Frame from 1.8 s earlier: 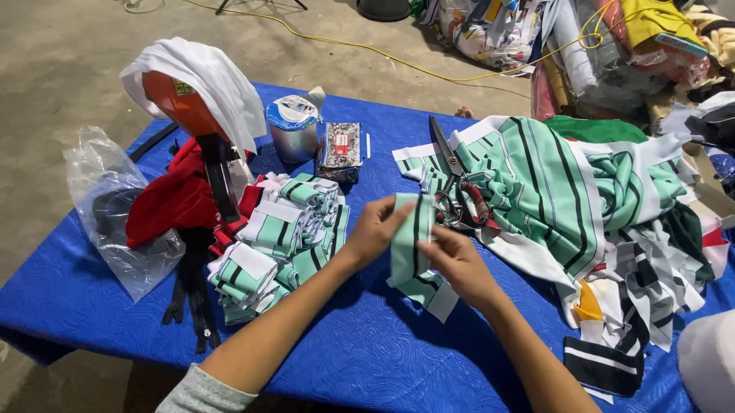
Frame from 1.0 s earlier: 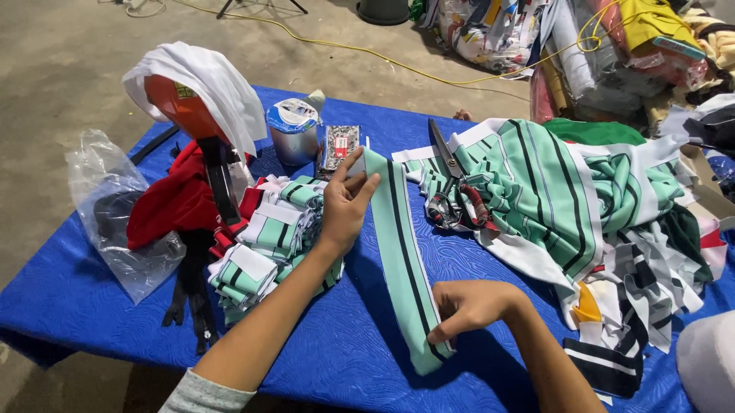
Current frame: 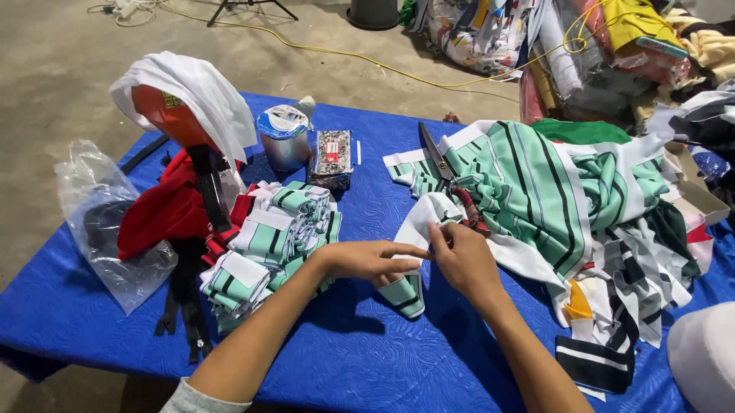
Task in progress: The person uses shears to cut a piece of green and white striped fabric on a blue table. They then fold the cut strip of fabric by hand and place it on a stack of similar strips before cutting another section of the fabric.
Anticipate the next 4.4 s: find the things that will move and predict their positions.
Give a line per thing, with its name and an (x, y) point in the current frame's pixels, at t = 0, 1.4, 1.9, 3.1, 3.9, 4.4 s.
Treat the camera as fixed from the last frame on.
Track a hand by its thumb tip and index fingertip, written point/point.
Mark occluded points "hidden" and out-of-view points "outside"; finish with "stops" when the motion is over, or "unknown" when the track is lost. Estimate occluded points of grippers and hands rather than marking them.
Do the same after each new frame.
green and white striped fabric strip: (413, 243) (407, 273) (409, 282) (396, 238) (401, 237) (403, 238)
left hand: (417, 260)/(425, 259) (398, 250)/(408, 247) (388, 219)/(402, 221) (409, 242)/(405, 209) (410, 248)/(410, 220) (411, 258)/(411, 227)
right hand: (428, 224)/(434, 239) (418, 246)/(421, 250) (433, 273)/(430, 280) (404, 295)/(408, 295) (411, 278)/(406, 258) (404, 294)/(412, 280)

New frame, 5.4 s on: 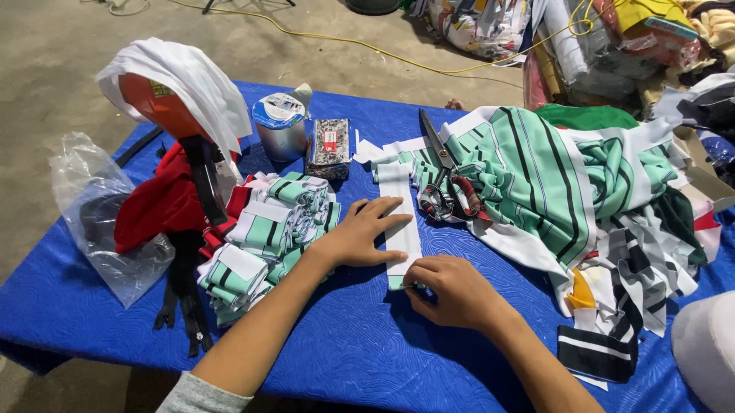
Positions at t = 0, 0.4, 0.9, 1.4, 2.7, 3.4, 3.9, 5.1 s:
green and white striped fabric strip: (401, 233) (398, 229) (397, 227) (399, 222) (396, 218) stops
left hand: (409, 261)/(409, 220) (407, 238)/(409, 220) (401, 249)/(401, 226) (398, 242)/(395, 238) (400, 258)/(404, 245) (394, 254)/(389, 250) (400, 244)/(389, 246) (390, 255)/(389, 247)
right hand: (408, 291)/(412, 289) (406, 275)/(405, 272) (405, 251)/(405, 229) (408, 275)/(410, 270) (404, 249)/(399, 245) (404, 271)/(406, 265) (405, 279)/(404, 273) (405, 280)/(406, 269)

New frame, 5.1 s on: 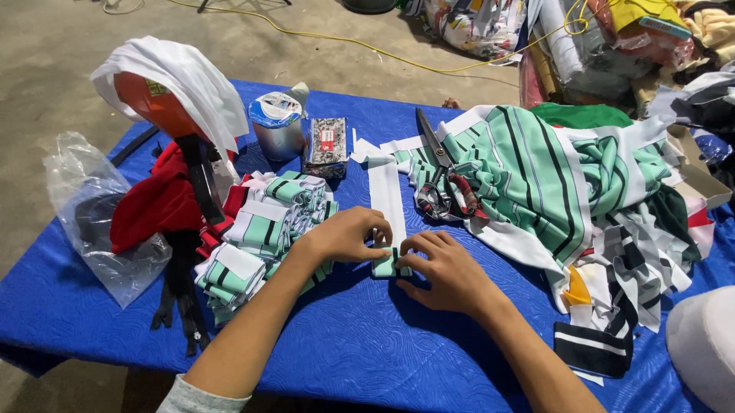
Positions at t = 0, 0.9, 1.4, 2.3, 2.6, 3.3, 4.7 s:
left hand: (388, 254)/(386, 246) (406, 262)/(400, 260) (392, 257)/(400, 242) (390, 244)/(389, 228) (391, 254)/(391, 234) (393, 252)/(400, 263) (397, 249)/(403, 227)
right hand: (402, 279)/(404, 268) (401, 261)/(399, 260) (402, 253)/(397, 245) (399, 279)/(404, 274) (400, 286)/(404, 279) (398, 268)/(398, 261) (395, 281)/(405, 277)

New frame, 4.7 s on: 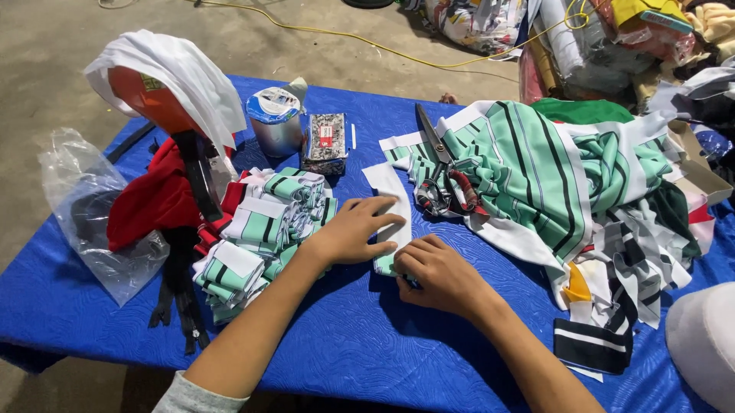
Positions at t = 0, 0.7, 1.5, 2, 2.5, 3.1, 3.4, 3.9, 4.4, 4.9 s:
left hand: (397, 245)/(403, 224) (400, 269)/(399, 254) (389, 252)/(389, 239) (394, 239)/(389, 230) (396, 252)/(392, 240) (403, 267)/(400, 252) (392, 268)/(397, 251) (388, 254)/(392, 244) (391, 251)/(389, 243) (392, 240)/(390, 233)
right hand: (395, 278)/(405, 274) (399, 261)/(402, 253) (400, 266)/(404, 249) (400, 266)/(403, 260) (399, 274)/(404, 272) (401, 267)/(405, 262) (397, 259)/(400, 255) (400, 262)/(397, 240) (401, 274)/(401, 258) (400, 264)/(401, 259)

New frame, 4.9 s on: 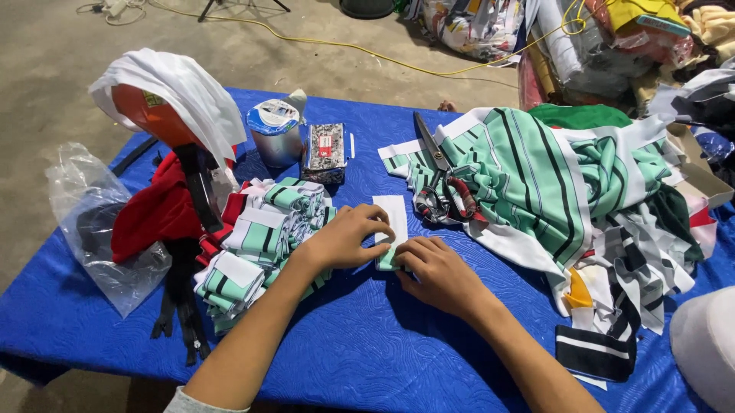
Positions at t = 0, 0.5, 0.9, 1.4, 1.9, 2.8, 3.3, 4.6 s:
green and white striped fabric strip: (393, 239) (394, 246) (394, 245) (390, 255) (393, 259) (392, 264) (392, 269) (394, 270)
left hand: (390, 248)/(389, 241) (390, 252)/(392, 253) (400, 254)/(395, 263) (393, 270)/(389, 254) (389, 262)/(389, 248) (395, 260)/(394, 255) (403, 251)/(393, 259) (395, 278)/(393, 260)

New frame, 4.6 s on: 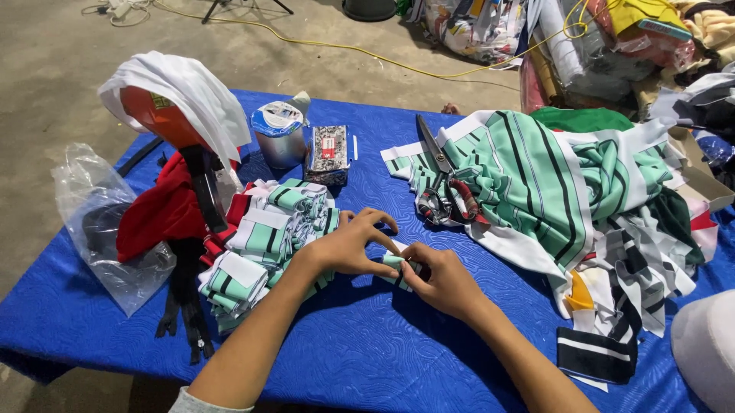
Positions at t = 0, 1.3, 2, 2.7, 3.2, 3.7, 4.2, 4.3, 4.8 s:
green and white striped fabric strip: (396, 271) (397, 268) (397, 267) (423, 222) (261, 239) (227, 277) (239, 274) stops
left hand: (398, 278)/(395, 261) (400, 270)/(402, 255) (400, 258)/(400, 253) (406, 222)/(395, 237) (410, 221)/(412, 214) (408, 224)/(411, 217) (419, 250)/(416, 211) (423, 248)/(416, 214) (412, 243)/(417, 202)
right hand: (401, 266)/(401, 263) (405, 266)/(410, 260) (404, 264)/(407, 257) (427, 223)/(426, 211) (251, 246)/(249, 243) (220, 312)/(224, 290) (420, 215)/(432, 204) (452, 216)/(470, 201) (428, 211)/(457, 207)

